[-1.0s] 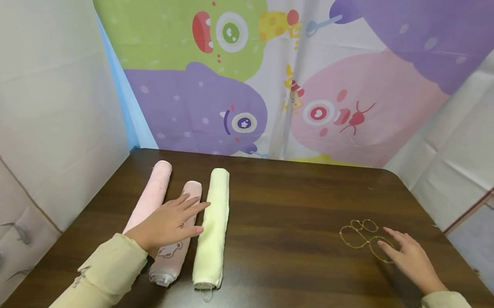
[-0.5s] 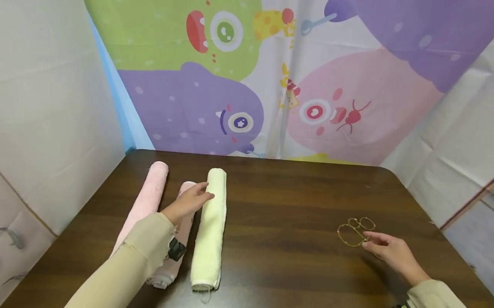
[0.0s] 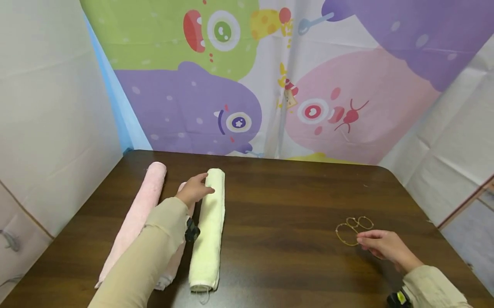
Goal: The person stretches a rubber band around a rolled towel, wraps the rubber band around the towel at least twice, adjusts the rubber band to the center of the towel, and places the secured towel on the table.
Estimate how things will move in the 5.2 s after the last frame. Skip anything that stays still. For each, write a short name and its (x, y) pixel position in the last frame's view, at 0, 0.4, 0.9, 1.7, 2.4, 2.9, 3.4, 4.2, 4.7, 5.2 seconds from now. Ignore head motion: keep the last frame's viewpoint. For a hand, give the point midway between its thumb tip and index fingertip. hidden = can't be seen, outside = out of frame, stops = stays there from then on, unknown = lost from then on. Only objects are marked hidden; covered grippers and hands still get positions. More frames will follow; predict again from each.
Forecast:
rolled pale yellow towel: (210, 227) (210, 227) (210, 227) (214, 228) (215, 229) (215, 226) (232, 226) (247, 244) (245, 243) (245, 234)
yellow rubber band: (348, 234) (348, 234) (348, 234) (346, 234) (343, 238) (351, 232) (344, 212) (315, 186) (294, 185) (294, 176)
left hand: (210, 180) (210, 187) (214, 194) (213, 195) (215, 194) (220, 187) (244, 191) (267, 216) (268, 216) (265, 204)
right hand: (349, 235) (348, 236) (342, 238) (339, 240) (338, 241) (346, 226) (338, 201) (309, 177) (295, 182) (299, 180)

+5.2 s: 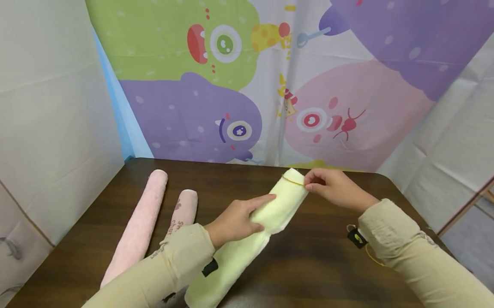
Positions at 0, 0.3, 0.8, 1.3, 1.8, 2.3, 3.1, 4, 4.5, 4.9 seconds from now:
rolled pale yellow towel: (247, 240) (250, 237) (252, 236) (255, 232) (253, 236) (248, 242) (252, 237) (254, 240) (260, 239) (258, 238)
yellow rubber band: (294, 181) (294, 176) (296, 175) (297, 170) (284, 182) (280, 193) (277, 194) (283, 193) (290, 192) (292, 192)
left hand: (266, 209) (266, 205) (266, 210) (263, 202) (267, 205) (267, 212) (267, 204) (272, 193) (276, 190) (271, 188)
right hand: (299, 186) (300, 181) (305, 176) (306, 185) (287, 190) (277, 200) (284, 205) (288, 202) (300, 196) (302, 198)

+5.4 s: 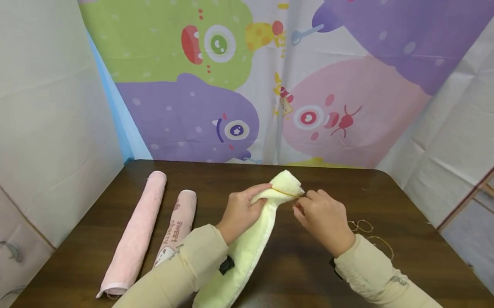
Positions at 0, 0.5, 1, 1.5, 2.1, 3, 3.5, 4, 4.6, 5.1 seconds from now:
rolled pale yellow towel: (252, 240) (251, 236) (250, 237) (247, 243) (245, 254) (250, 260) (252, 261) (277, 218) (296, 228) (291, 235)
yellow rubber band: (286, 192) (276, 191) (285, 193) (287, 200) (286, 214) (288, 218) (289, 221) (262, 161) (259, 193) (252, 209)
left hand: (265, 190) (260, 184) (262, 186) (262, 193) (271, 208) (276, 225) (278, 220) (262, 171) (252, 186) (249, 199)
right hand: (295, 203) (285, 217) (301, 199) (303, 203) (282, 213) (287, 216) (291, 217) (268, 221) (296, 231) (284, 223)

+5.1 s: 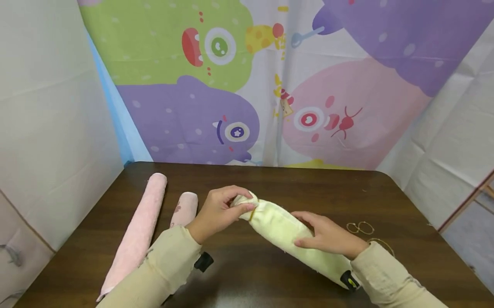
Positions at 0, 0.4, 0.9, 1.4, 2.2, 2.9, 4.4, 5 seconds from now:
rolled pale yellow towel: (292, 238) (293, 246) (297, 255) (296, 253) (291, 254) (282, 258) (289, 234) (282, 236)
yellow rubber band: (253, 211) (254, 216) (255, 229) (264, 225) (266, 229) (254, 236) (280, 217) (270, 220)
left hand: (250, 201) (255, 199) (258, 209) (253, 197) (259, 220) (254, 217) (257, 211) (259, 190)
right hand: (285, 225) (257, 211) (257, 219) (269, 228) (269, 219) (254, 224) (276, 214) (268, 217)

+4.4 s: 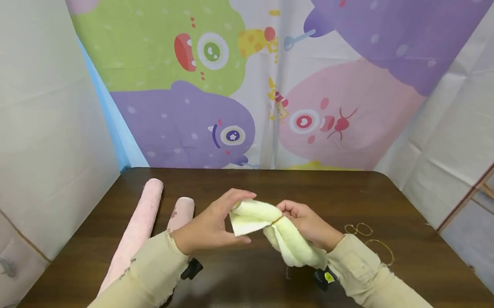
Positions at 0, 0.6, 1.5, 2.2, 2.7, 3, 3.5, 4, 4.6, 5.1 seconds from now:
rolled pale yellow towel: (284, 238) (276, 240) (265, 235) (270, 246) (266, 248) (267, 250) (273, 237) (269, 250) (261, 246) (262, 238)
yellow rubber band: (276, 221) (263, 224) (268, 233) (264, 238) (251, 236) (254, 236) (266, 227) (259, 243) (255, 244) (266, 242)
left hand: (251, 215) (253, 194) (225, 187) (241, 184) (231, 179) (230, 172) (235, 185) (246, 192) (241, 192) (233, 190)
right hand: (271, 218) (261, 221) (274, 239) (268, 233) (291, 228) (258, 233) (268, 217) (260, 226) (261, 244) (268, 234)

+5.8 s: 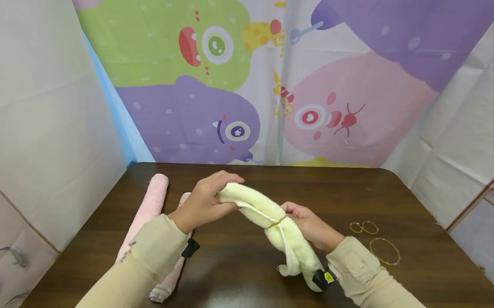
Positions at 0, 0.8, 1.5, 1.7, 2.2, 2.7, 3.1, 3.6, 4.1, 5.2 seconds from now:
rolled pale yellow towel: (279, 228) (267, 232) (271, 240) (267, 240) (262, 243) (254, 245) (255, 249) (266, 238) (276, 224) (262, 232)
yellow rubber band: (276, 222) (260, 225) (267, 235) (260, 235) (256, 240) (246, 239) (252, 249) (267, 240) (283, 226) (268, 241)
left hand: (240, 191) (235, 176) (238, 190) (241, 179) (238, 184) (239, 184) (239, 184) (230, 175) (228, 193) (226, 180)
right hand: (275, 213) (262, 221) (271, 237) (264, 231) (259, 232) (249, 231) (255, 244) (273, 236) (280, 214) (268, 241)

